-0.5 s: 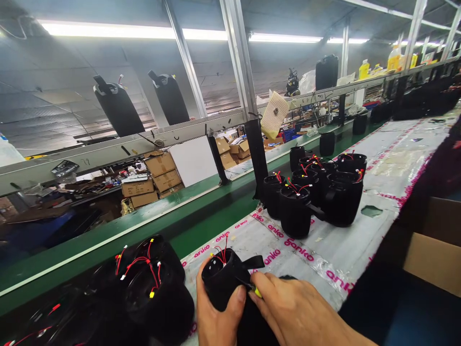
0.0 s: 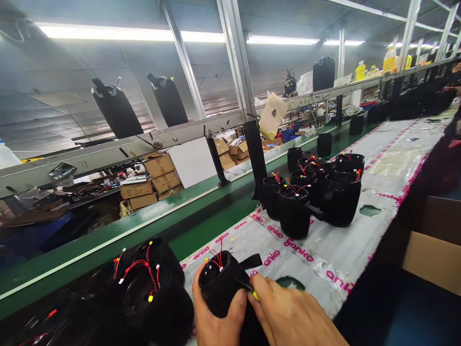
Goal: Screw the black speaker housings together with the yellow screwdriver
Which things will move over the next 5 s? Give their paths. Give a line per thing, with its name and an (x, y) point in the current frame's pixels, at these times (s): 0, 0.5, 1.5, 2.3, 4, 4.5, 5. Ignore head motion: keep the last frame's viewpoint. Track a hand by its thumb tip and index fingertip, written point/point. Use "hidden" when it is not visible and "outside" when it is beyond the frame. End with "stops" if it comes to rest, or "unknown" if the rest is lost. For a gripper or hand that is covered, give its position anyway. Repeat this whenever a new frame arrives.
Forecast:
black speaker housing with red wires: (229, 297) (227, 296) (223, 292) (224, 292) (240, 303) (232, 277) (196, 273)
yellow and black utility knife: (254, 293) (252, 292) (243, 282) (247, 285) (269, 296) (264, 280) (260, 267)
left hand: (235, 283)/(207, 264) (233, 281)/(204, 266) (226, 275)/(201, 265) (223, 276)/(205, 264) (235, 285)/(213, 256) (240, 279)/(214, 242) (210, 267)/(204, 240)
right hand: (259, 291)/(253, 291) (264, 295)/(253, 292) (255, 292)/(246, 287) (250, 291)/(245, 290) (252, 310)/(249, 279) unknown

